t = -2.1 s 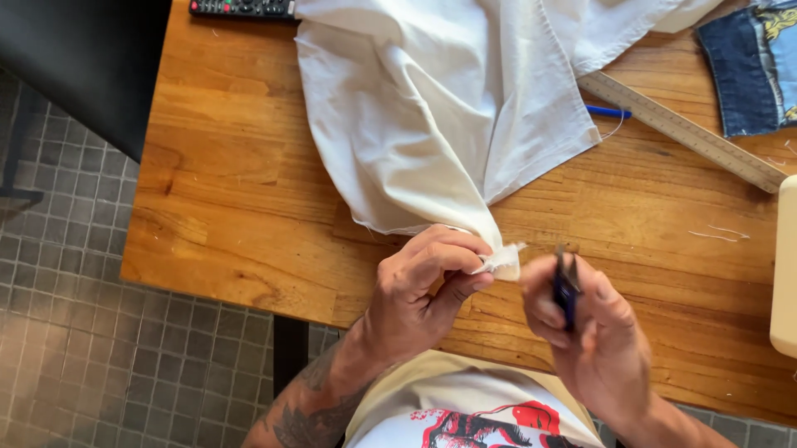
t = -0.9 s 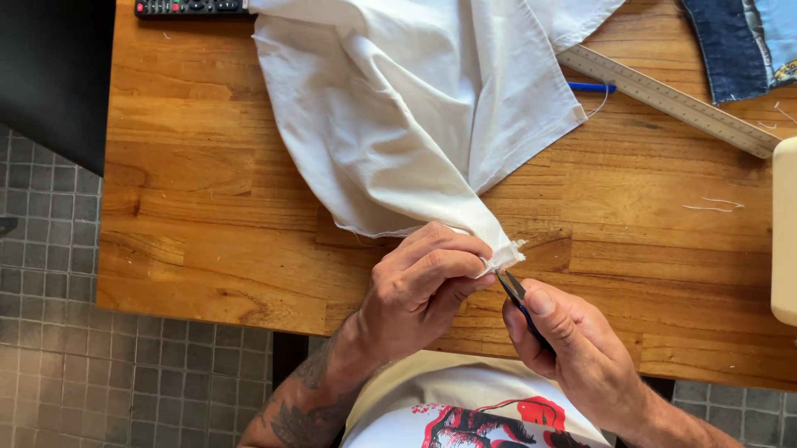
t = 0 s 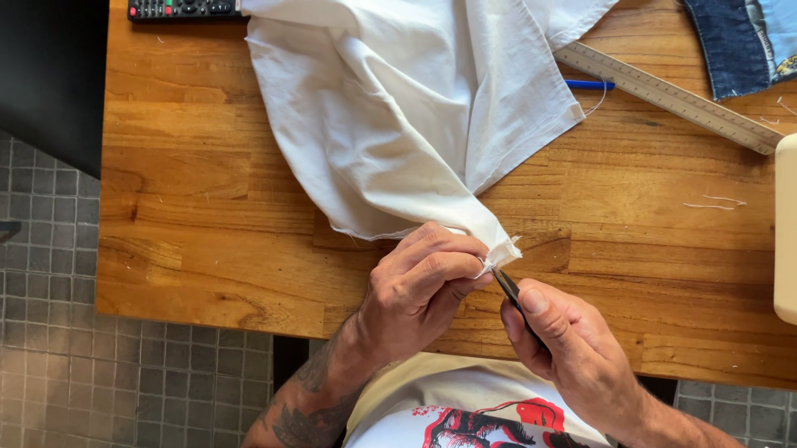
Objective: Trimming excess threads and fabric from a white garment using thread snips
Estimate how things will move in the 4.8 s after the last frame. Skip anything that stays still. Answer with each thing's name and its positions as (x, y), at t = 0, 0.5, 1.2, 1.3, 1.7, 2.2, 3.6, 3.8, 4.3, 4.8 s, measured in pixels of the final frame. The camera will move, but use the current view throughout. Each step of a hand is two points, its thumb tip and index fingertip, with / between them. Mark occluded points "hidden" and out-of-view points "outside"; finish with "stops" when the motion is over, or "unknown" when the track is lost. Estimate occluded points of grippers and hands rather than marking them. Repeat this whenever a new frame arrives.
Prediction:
dark blue thread snips: (516, 299) (512, 289) (558, 275) (558, 275) (606, 233) (592, 253) (533, 305) (532, 318) (522, 304) (521, 296)
left hand: (480, 270)/(481, 272) (476, 269)/(482, 270) (479, 272)/(480, 274) (483, 279)/(483, 278) (481, 285)/(469, 287) (496, 289)/(483, 288) (494, 318)/(478, 311) (497, 310)/(485, 304) (493, 292)/(505, 276) (495, 288)/(511, 275)
right hand: (529, 294)/(516, 337) (525, 288)/(518, 335) (539, 287)/(522, 283) (509, 279)/(512, 250) (547, 240)/(542, 243) (553, 250)/(546, 252) (543, 318)/(537, 342) (520, 327)/(531, 350) (511, 311)/(518, 330) (516, 303)/(518, 328)

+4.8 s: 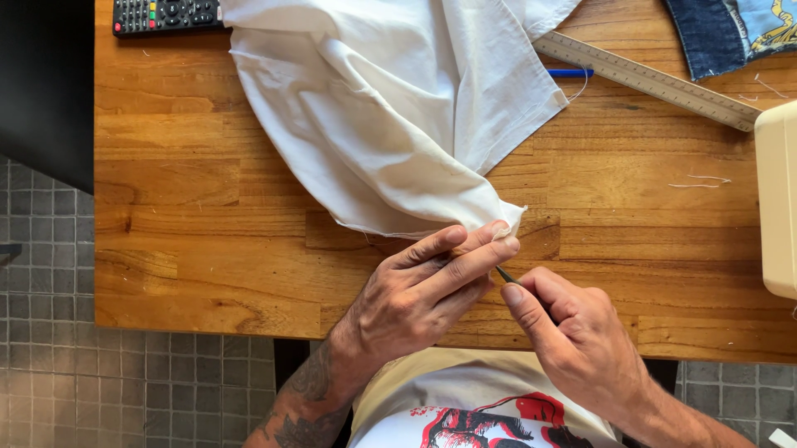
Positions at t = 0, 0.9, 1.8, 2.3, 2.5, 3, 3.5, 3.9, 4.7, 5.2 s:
white garment: (398, 95) (398, 96) (399, 94) (397, 95) (394, 93) (393, 94) (395, 96) (394, 97) (412, 104) (411, 102)
dark blue thread snips: (516, 287) (514, 283) (524, 277) (534, 274) (521, 278) (516, 275) (516, 276) (516, 279) (538, 295) (561, 278)
left hand: (487, 279)/(502, 265) (480, 271)/(486, 273) (495, 288)/(480, 286) (480, 316)/(470, 313) (477, 317)/(470, 311) (480, 315)/(471, 312) (479, 325)/(473, 319) (477, 328)/(471, 324) (504, 334)/(489, 324) (498, 319)/(490, 293)
right hand: (511, 295)/(515, 320) (511, 290)/(523, 321) (517, 283)/(526, 314) (528, 291)/(534, 274) (513, 289)/(528, 270) (512, 284)/(524, 264) (509, 286)/(523, 263) (512, 284)/(522, 263) (500, 307)/(512, 304) (518, 283)/(523, 297)

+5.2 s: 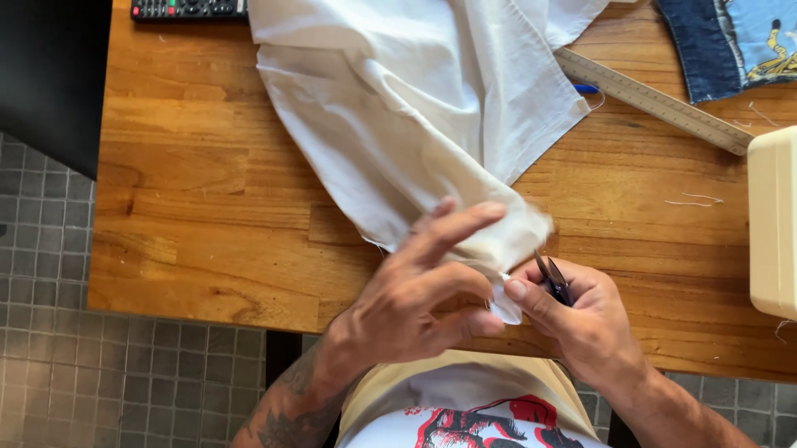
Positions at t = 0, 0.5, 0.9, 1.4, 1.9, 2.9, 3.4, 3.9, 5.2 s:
white garment: (423, 105) (424, 103) (428, 102) (423, 102) (416, 100) (413, 104) (420, 88) stops
dark blue thread snips: (557, 285) (550, 311) (567, 279) (571, 266) (513, 286) (507, 283) (548, 229) (542, 228) (501, 224)
left hand: (496, 318)/(489, 293) (479, 302)/(511, 288) (477, 306)/(498, 297) (477, 297)/(485, 297) (470, 292)/(483, 289) (474, 291)/(483, 290) (473, 252)/(480, 252) (468, 240)/(470, 243) (469, 239)/(470, 242)
right hand: (514, 287)/(518, 302) (510, 314)/(496, 304) (527, 279)/(534, 242) (537, 257)/(532, 237) (515, 296)/(511, 314) (510, 292)/(530, 326) (520, 240)/(533, 242) (529, 238)/(519, 207) (508, 232)/(500, 209)

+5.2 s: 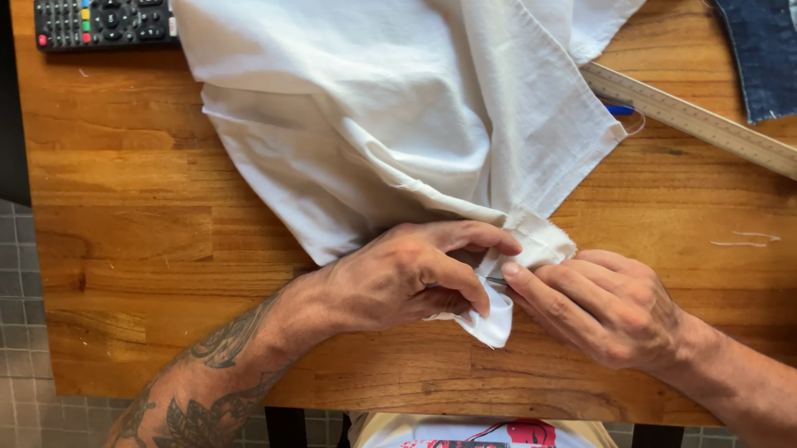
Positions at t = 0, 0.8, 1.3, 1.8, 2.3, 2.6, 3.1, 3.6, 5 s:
white garment: (411, 119) (418, 114) (418, 114) (418, 112) (420, 113) (419, 114) (420, 113) (420, 111) (429, 116)
dark blue thread snips: (517, 286) (514, 289) (512, 289) (509, 288) (511, 290) (508, 291) (509, 291) (510, 290) (532, 393)
left hand: (481, 309)/(482, 315) (472, 320)/(480, 327) (471, 320)/(480, 327) (471, 321)/(479, 328) (472, 332)/(483, 334) (475, 333)/(485, 336) (474, 338)/(483, 341) (474, 338)/(481, 342) (471, 322)/(488, 329)
right hand: (525, 294)/(515, 272) (532, 300)/(509, 276) (533, 301)/(507, 279) (533, 300)/(507, 278) (532, 302)/(508, 279) (532, 300)/(505, 280) (531, 301)/(506, 281) (532, 303)/(507, 280) (534, 371)/(503, 340)

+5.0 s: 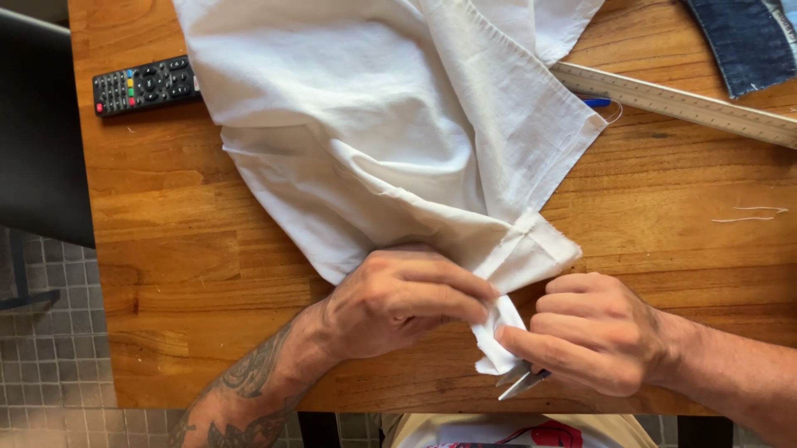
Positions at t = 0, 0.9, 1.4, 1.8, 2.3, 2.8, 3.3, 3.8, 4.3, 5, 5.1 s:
dark blue thread snips: (529, 376) (499, 281) stops
left hand: (462, 310)/(482, 317) (456, 293)/(470, 307) (457, 292)/(467, 304) (458, 296)/(466, 305) (460, 299)/(468, 307) (462, 302)/(467, 307) (462, 302)/(467, 308) (460, 299)/(467, 308) (462, 310)/(466, 313) (463, 319)/(461, 321) (464, 319)/(462, 322)
right hand: (529, 354)/(500, 328) (508, 294)/(496, 261) (524, 297)/(495, 268) (521, 297)/(498, 267) (523, 299)/(498, 270) (523, 299)/(496, 270) (518, 296)/(497, 267) (522, 300)/(496, 271) (525, 301)/(495, 274) (514, 300)/(496, 273) (514, 300)/(495, 271)

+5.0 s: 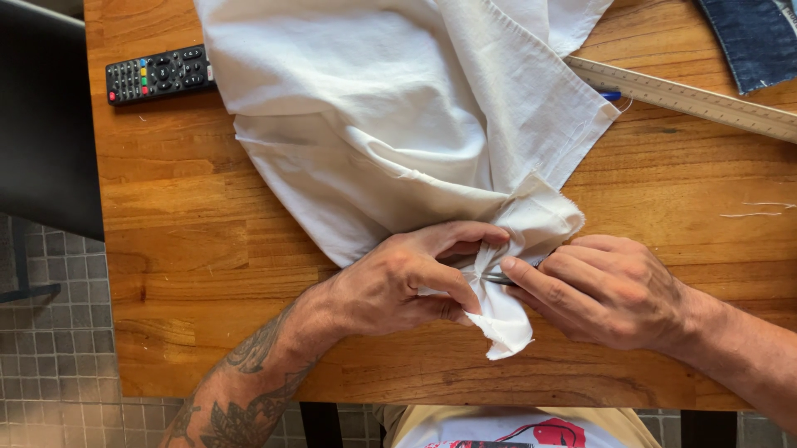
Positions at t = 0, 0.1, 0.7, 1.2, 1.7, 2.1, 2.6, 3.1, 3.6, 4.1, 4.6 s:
white garment: (421, 121) (421, 120) (420, 121) (421, 121) (420, 124) (422, 123) (420, 123) (416, 119) (408, 93) (409, 112) (429, 143)
dark blue thread snips: (513, 280) (511, 281) (510, 282) (509, 284) (508, 287) (510, 286) (508, 287) (533, 320) (520, 312) (559, 353) (590, 427)
left hand: (475, 312)/(473, 314) (476, 312)/(474, 314) (473, 323)/(478, 322) (472, 328)/(476, 326) (473, 333)/(474, 331) (471, 333)/(472, 330) (472, 337)/(472, 330) (474, 335)/(477, 329) (479, 291)/(480, 280) (497, 330)/(510, 324) (527, 384)/(532, 374)
right hand: (526, 294)/(508, 267) (526, 294)/(507, 265) (522, 292)/(504, 269) (526, 294)/(501, 272) (522, 296)/(499, 273) (521, 296)/(499, 273) (525, 298)/(499, 275) (512, 315)/(504, 278) (515, 303)/(496, 280) (554, 350)/(523, 313) (578, 408)/(556, 379)

